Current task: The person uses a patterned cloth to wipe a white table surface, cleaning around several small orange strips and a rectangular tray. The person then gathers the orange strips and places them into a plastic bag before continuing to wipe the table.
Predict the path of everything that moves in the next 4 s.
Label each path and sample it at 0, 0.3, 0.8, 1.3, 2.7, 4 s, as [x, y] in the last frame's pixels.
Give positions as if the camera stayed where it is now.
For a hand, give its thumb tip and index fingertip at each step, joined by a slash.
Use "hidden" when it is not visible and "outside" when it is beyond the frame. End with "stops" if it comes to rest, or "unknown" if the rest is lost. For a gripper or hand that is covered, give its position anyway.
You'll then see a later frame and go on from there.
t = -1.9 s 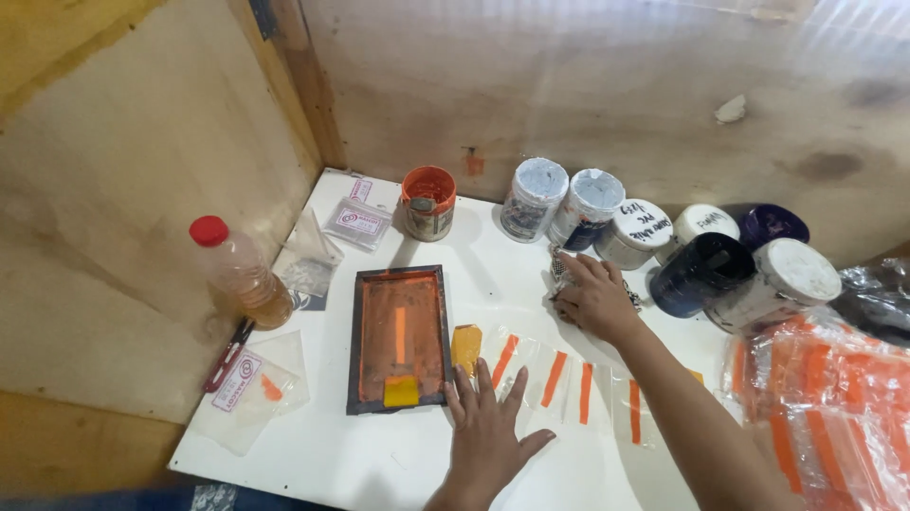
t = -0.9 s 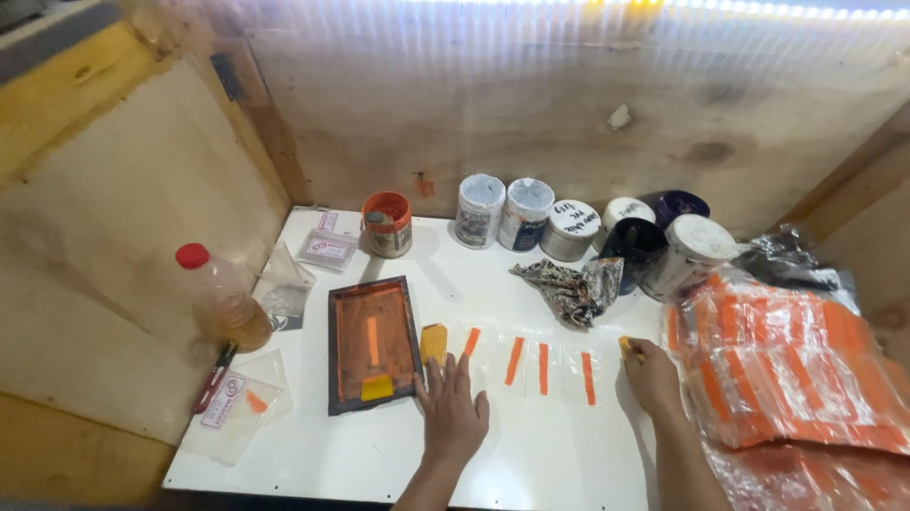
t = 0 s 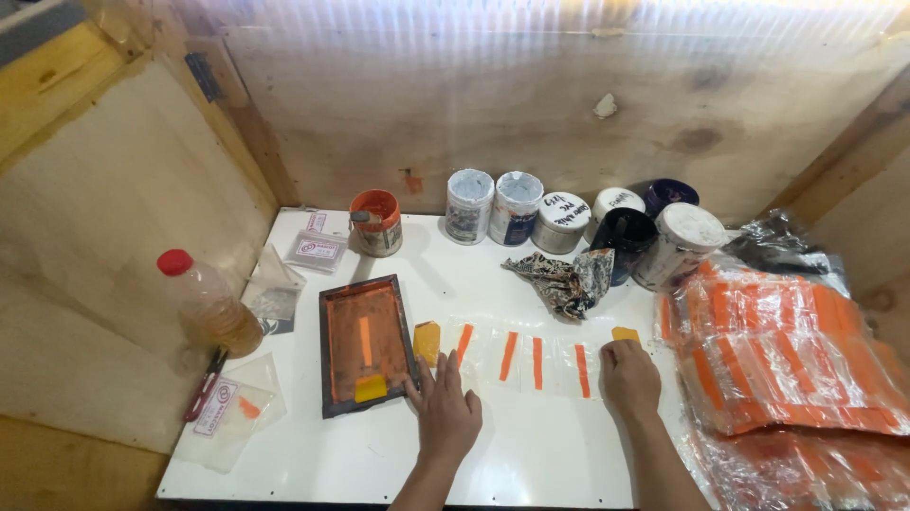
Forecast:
clear plastic sheet with four orange stripes: [523, 361] [523, 361] [518, 363] [526, 362] [534, 364] [751, 360]
left hand: [468, 393]/[452, 352] [464, 380]/[457, 350] [439, 325]/[428, 319] [437, 325]/[432, 327] [454, 329]/[445, 325] [634, 324]/[619, 309]
right hand: [609, 350]/[604, 357] [601, 349]/[596, 352] [594, 354]/[596, 353] [598, 352]/[595, 342] [612, 358]/[610, 356] [865, 355]/[867, 336]

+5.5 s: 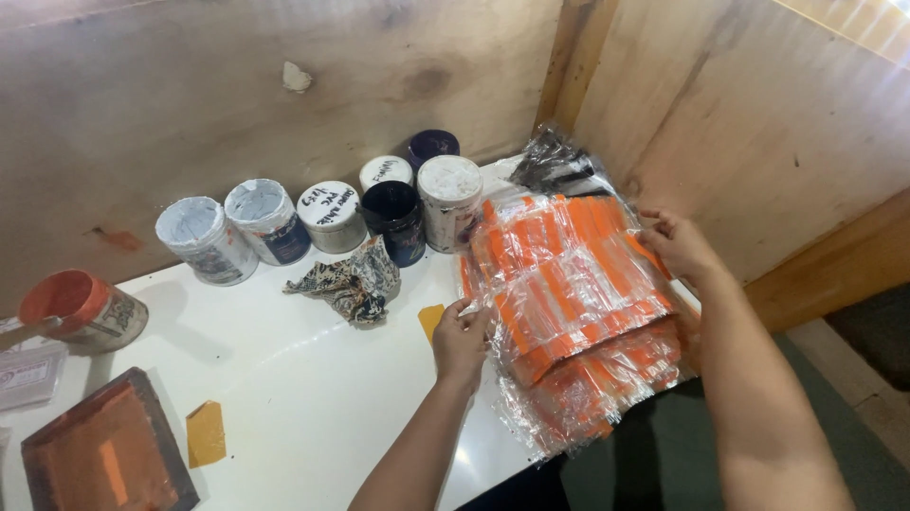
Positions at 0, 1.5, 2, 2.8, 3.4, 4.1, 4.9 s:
patterned cloth: [350, 284] [381, 361] [327, 372] [282, 361] [283, 439] [392, 419] [401, 320]
left hand: [487, 309]/[471, 303] [402, 404]/[383, 365] [365, 420]/[323, 382] [322, 413]/[267, 379] outside/[282, 463] [408, 451]/[385, 427] [403, 355]/[396, 323]
right hand: [639, 240]/[637, 214] [409, 403]/[405, 392] [374, 410]/[351, 398] [324, 371]/[307, 361] [341, 450]/[319, 441] [426, 444]/[425, 423] [408, 328]/[426, 327]

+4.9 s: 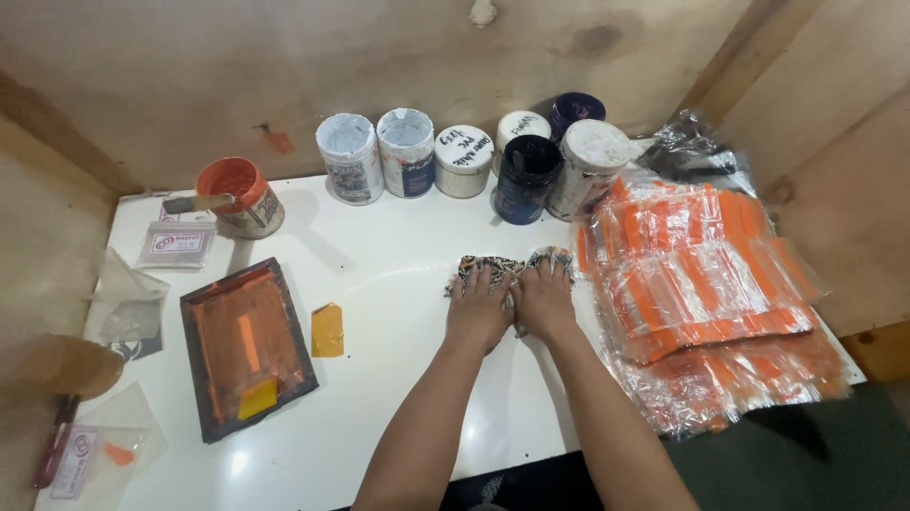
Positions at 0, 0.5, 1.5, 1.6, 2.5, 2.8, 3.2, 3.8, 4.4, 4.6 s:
patterned cloth: [509, 275] [508, 251] [377, 262] [374, 268] [401, 313] [408, 339] [379, 378] [484, 372] [452, 304] [433, 299]
left hand: [513, 308]/[507, 276] [512, 277]/[506, 248] [380, 294]/[367, 263] [379, 299]/[365, 267] [426, 352]/[398, 316] [435, 370]/[391, 324] [414, 412]/[370, 368] [516, 433]/[482, 350] [478, 350]/[435, 286] [458, 344]/[415, 281]
right hand: [513, 285]/[527, 289] [511, 261]/[525, 265] [380, 275]/[395, 271] [378, 280]/[394, 276] [420, 335]/[429, 328] [425, 357]/[430, 350] [399, 406]/[402, 392] [503, 405]/[508, 397] [462, 331]/[471, 320] [442, 325]/[450, 314]

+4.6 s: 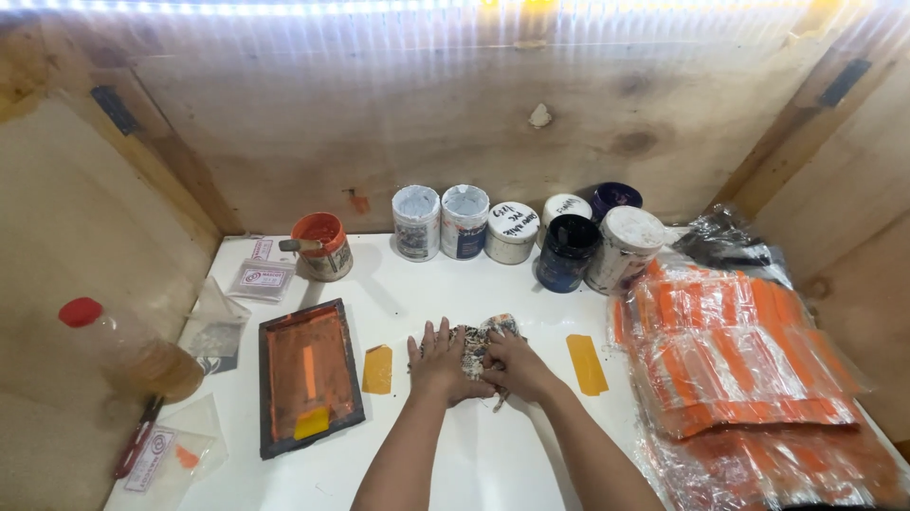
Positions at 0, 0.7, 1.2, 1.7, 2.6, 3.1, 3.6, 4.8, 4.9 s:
patterned cloth: [475, 349] [471, 349] [482, 359] [488, 354] [497, 353] stops
left hand: [497, 391]/[461, 329] [492, 370]/[457, 329] [448, 356]/[443, 376] [446, 355]/[444, 369] [442, 360]/[450, 361] [454, 372]/[456, 384] [457, 370]/[466, 365] [469, 368]/[476, 365] [471, 368]/[475, 363]
right hand: [479, 376]/[487, 367] [478, 363]/[493, 365] [483, 367]/[498, 372] [460, 370]/[442, 355] [474, 367]/[475, 366] [474, 377]/[477, 375] [473, 371]/[477, 369] [467, 379]/[475, 383] [467, 378]/[476, 383]

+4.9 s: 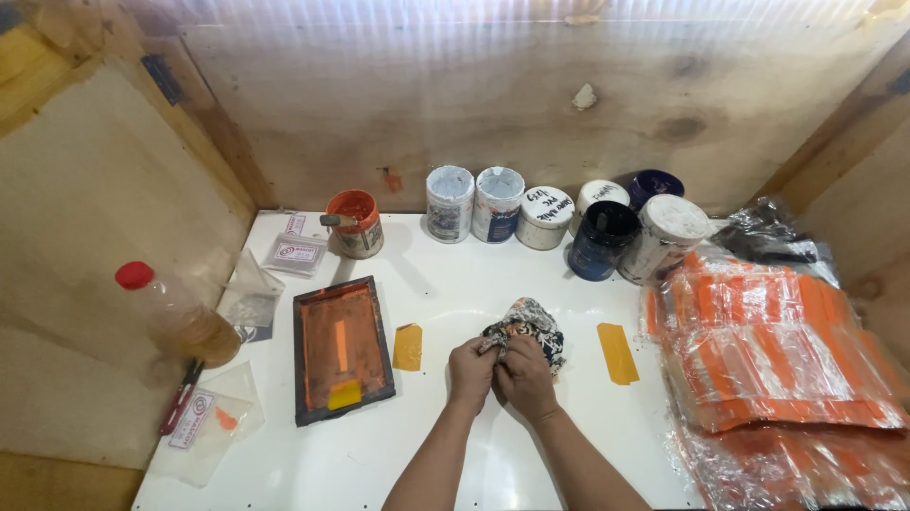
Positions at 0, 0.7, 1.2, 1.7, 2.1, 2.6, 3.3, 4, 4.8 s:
patterned cloth: [520, 332] [515, 331] [517, 338] [516, 337] [515, 335] [511, 342] [526, 342] [511, 338] [501, 340]
left hand: [497, 351]/[501, 347] [487, 346]/[495, 348] [505, 351]/[515, 355] [491, 353]/[501, 358] [499, 349]/[494, 340] [509, 358]/[494, 332] [520, 352]/[507, 320] [533, 354]/[532, 325] [547, 380]/[554, 362]
right hand: [493, 361]/[502, 366] [516, 344]/[512, 339] [503, 364]/[495, 350] [503, 362]/[506, 328] [515, 346]/[516, 358] [512, 341]/[520, 365] [555, 323]/[531, 319] [537, 327]/[533, 323] [531, 331]/[533, 323]

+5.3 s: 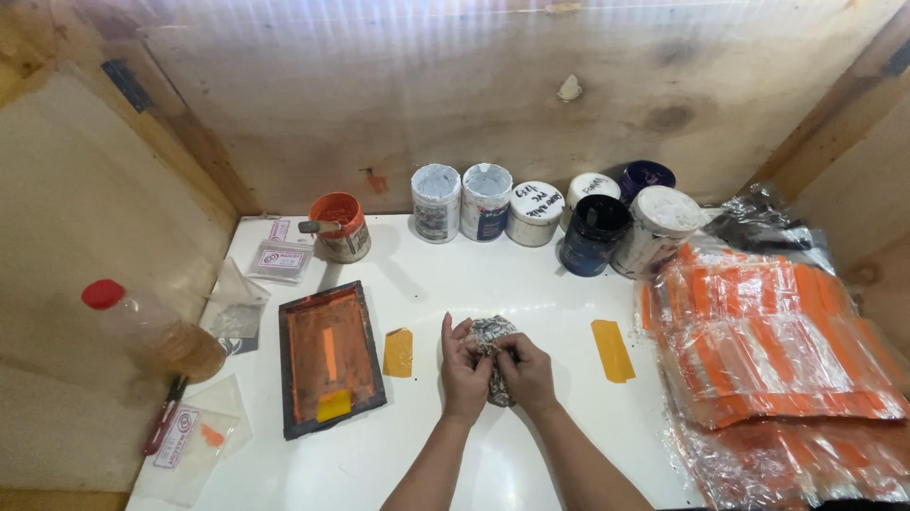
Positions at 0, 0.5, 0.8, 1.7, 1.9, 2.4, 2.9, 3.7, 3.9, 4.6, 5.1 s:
patterned cloth: [492, 352] [496, 352] [494, 350] [502, 350] [500, 351] [497, 352] [498, 347] [503, 341] [502, 340] [500, 336] [419, 288]
left hand: [487, 357]/[447, 317] [485, 354]/[453, 315] [484, 353]/[453, 316] [478, 347]/[443, 318] [473, 346]/[453, 317] [485, 349]/[447, 317] [489, 356]/[460, 317] [534, 364]/[533, 331] [527, 368]/[525, 334] [529, 375]/[526, 339] [453, 304]/[430, 284]
right hand: [506, 354]/[499, 344] [501, 358]/[497, 353] [499, 357]/[494, 352] [525, 340]/[531, 329] [515, 343]/[523, 328] [507, 349]/[506, 333] [507, 349]/[500, 333] [537, 327]/[531, 309] [531, 325]/[531, 311] [542, 325]/[540, 315] [532, 337]/[531, 331]

